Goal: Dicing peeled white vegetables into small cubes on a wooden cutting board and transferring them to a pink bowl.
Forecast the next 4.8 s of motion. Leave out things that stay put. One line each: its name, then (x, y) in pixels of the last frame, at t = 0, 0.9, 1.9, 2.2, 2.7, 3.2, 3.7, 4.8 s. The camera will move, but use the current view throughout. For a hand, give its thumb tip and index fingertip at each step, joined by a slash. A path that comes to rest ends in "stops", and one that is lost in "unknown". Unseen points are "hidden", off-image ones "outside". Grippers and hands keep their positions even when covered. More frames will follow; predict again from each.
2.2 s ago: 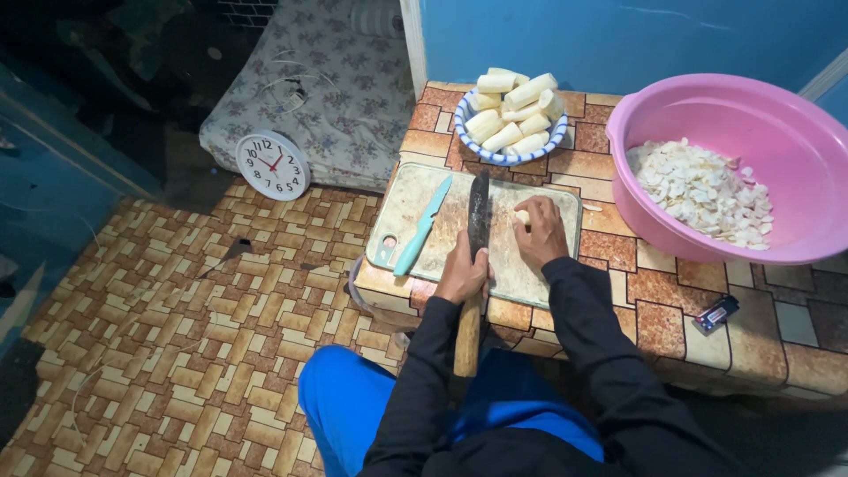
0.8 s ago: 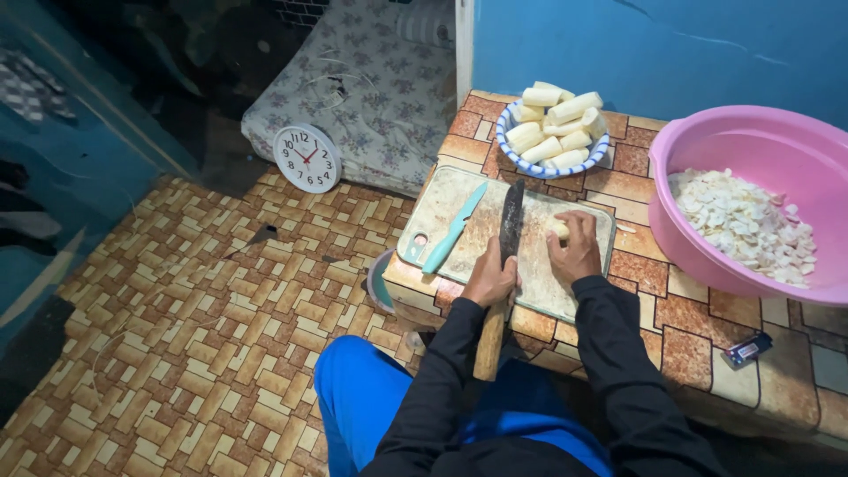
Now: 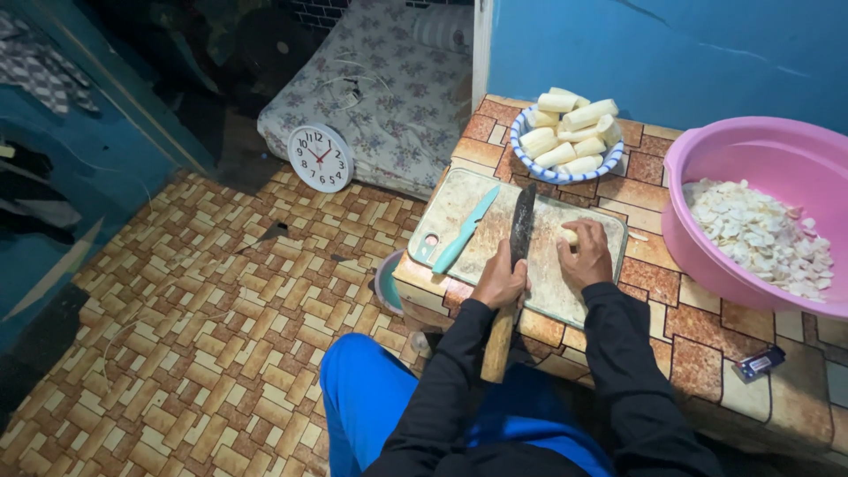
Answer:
large knife with wooden handle: (518, 258) (515, 257) (518, 257) (527, 264) (533, 274) stops
left hand: (525, 263)/(521, 258) (525, 262)/(520, 257) (531, 263)/(526, 255) (531, 269)/(525, 265) (536, 291)/(530, 283) (535, 295)/(529, 282) (531, 289)/(525, 280) (534, 288)/(527, 279)

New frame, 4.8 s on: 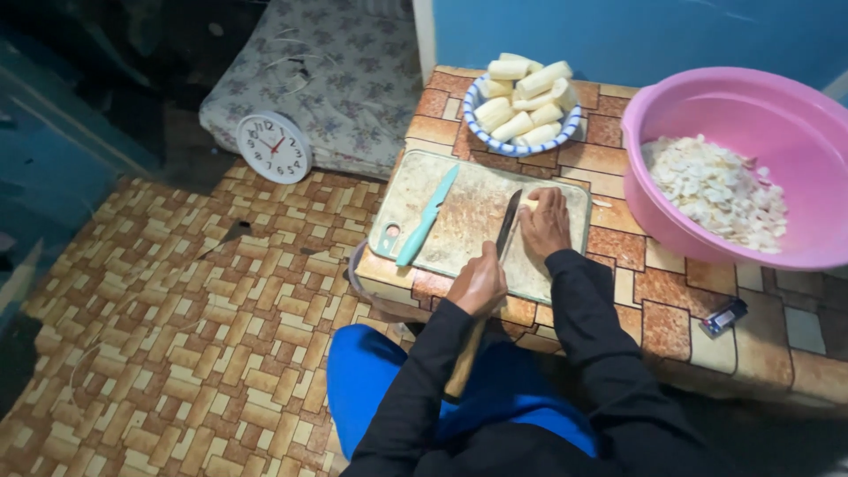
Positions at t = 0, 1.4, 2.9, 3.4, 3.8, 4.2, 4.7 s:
large knife with wooden handle: (498, 256) (507, 246) (508, 242) (508, 240) (507, 240) (509, 234) (507, 243)
left hand: (501, 272)/(494, 264) (505, 271)/(501, 261) (508, 270)/(503, 258) (507, 269)/(502, 257) (506, 272)/(501, 256) (513, 263)/(504, 247) (504, 273)/(500, 258)

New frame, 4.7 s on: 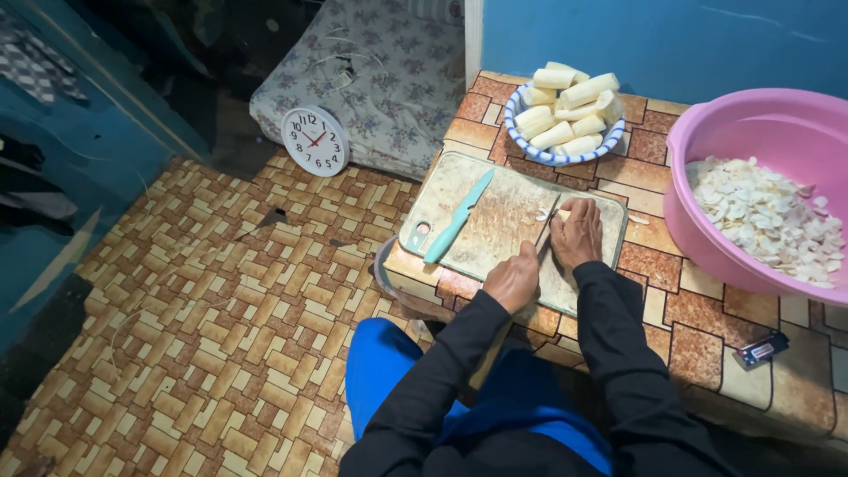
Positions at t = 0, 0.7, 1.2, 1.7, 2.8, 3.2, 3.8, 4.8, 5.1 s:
large knife with wooden handle: (537, 252) (540, 240) (543, 232) (539, 247) (540, 247) (532, 250) (537, 256) (537, 246) (528, 255)
left hand: (531, 282)/(528, 266) (541, 268)/(535, 253) (551, 260)/(540, 241) (538, 279)/(532, 258) (538, 268)/(534, 257) (529, 271)/(525, 254) (527, 273)/(528, 263) (541, 247)/(538, 244) (530, 274)/(524, 256)

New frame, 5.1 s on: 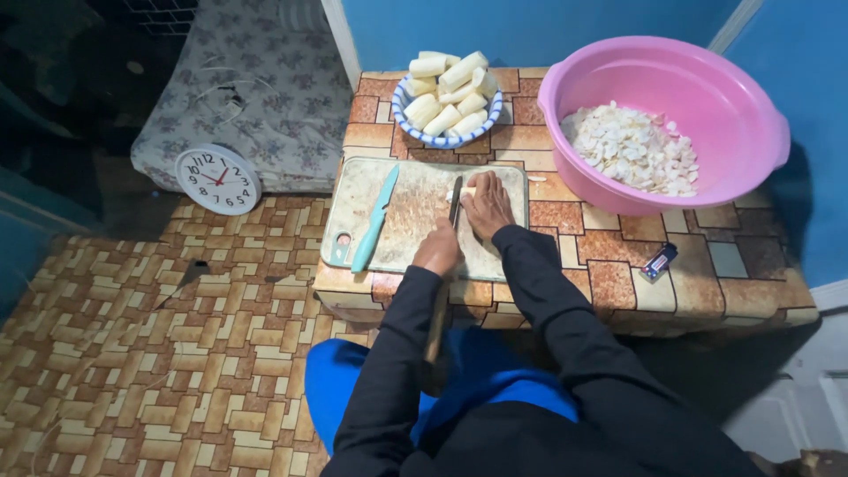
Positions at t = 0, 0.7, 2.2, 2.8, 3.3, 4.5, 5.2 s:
left hand: (457, 252)/(447, 236) (464, 258)/(453, 241) (457, 269)/(450, 255) (463, 233)/(458, 226) (465, 248)/(457, 237) (470, 246)/(458, 232) (460, 267)/(448, 252)

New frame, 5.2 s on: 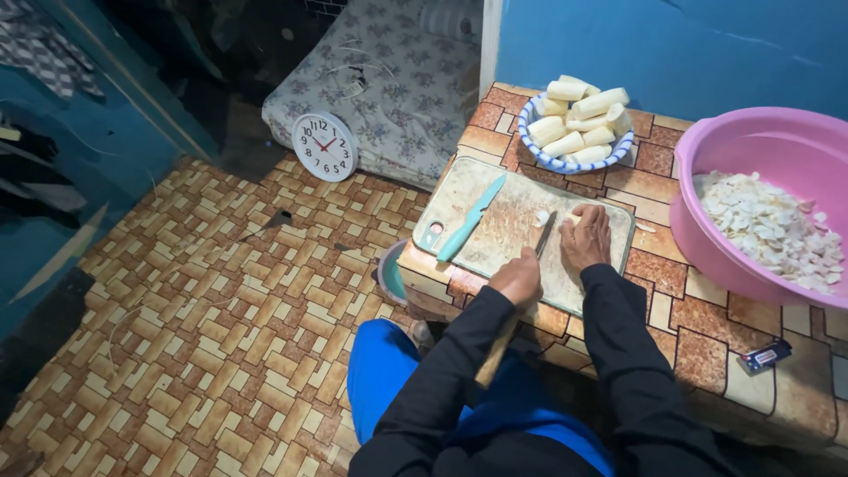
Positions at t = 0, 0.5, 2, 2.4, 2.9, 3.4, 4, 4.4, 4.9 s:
large knife with wooden handle: (534, 262) (543, 261) (526, 270) (532, 274) (509, 255) (506, 250) stops
peeled white cassava piece: (574, 219) (574, 216) (592, 226) (601, 220) (616, 180) stops
small bunch of white cassava slices: (541, 217) (541, 217) (541, 217) (540, 219) (538, 222) (539, 228) (714, 194) (755, 214) hidden
left hand: (538, 287)/(530, 269) (539, 288)/(534, 274) (518, 289)/(518, 265) (516, 298)/(519, 260) (516, 257)/(514, 247) (513, 256)/(511, 255) stops
right hand: (565, 226)/(578, 218) (565, 224)/(578, 217) (592, 230)/(595, 215) (573, 236)/(542, 237) (547, 235)/(540, 220) (535, 234)/(537, 230) (697, 156)/(699, 164) (741, 208)/(744, 202) (557, 235)/(554, 229)

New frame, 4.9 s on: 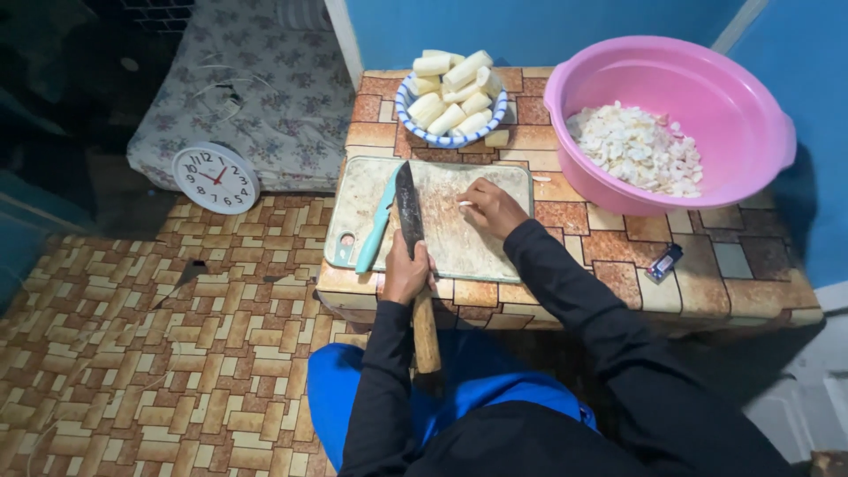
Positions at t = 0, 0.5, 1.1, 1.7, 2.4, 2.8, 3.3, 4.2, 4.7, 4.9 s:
peeled white cassava piece: (497, 138) (497, 138) (497, 138) (497, 138) (497, 138) (482, 139) (497, 145) (511, 164) (467, 200) (465, 202)
small white cassava scrap: (465, 204) (463, 200) (469, 196) (624, 136) hidden hidden hidden hidden hidden hidden
right hand: (463, 206)/(459, 201) (461, 201)/(463, 199) (465, 201)/(471, 199) (610, 130)/(623, 134) (502, 166)/(503, 144) (488, 156)/(496, 123) (507, 148)/(513, 130) (508, 153)/(504, 160) (470, 210)/(474, 185) (467, 207)/(468, 192)

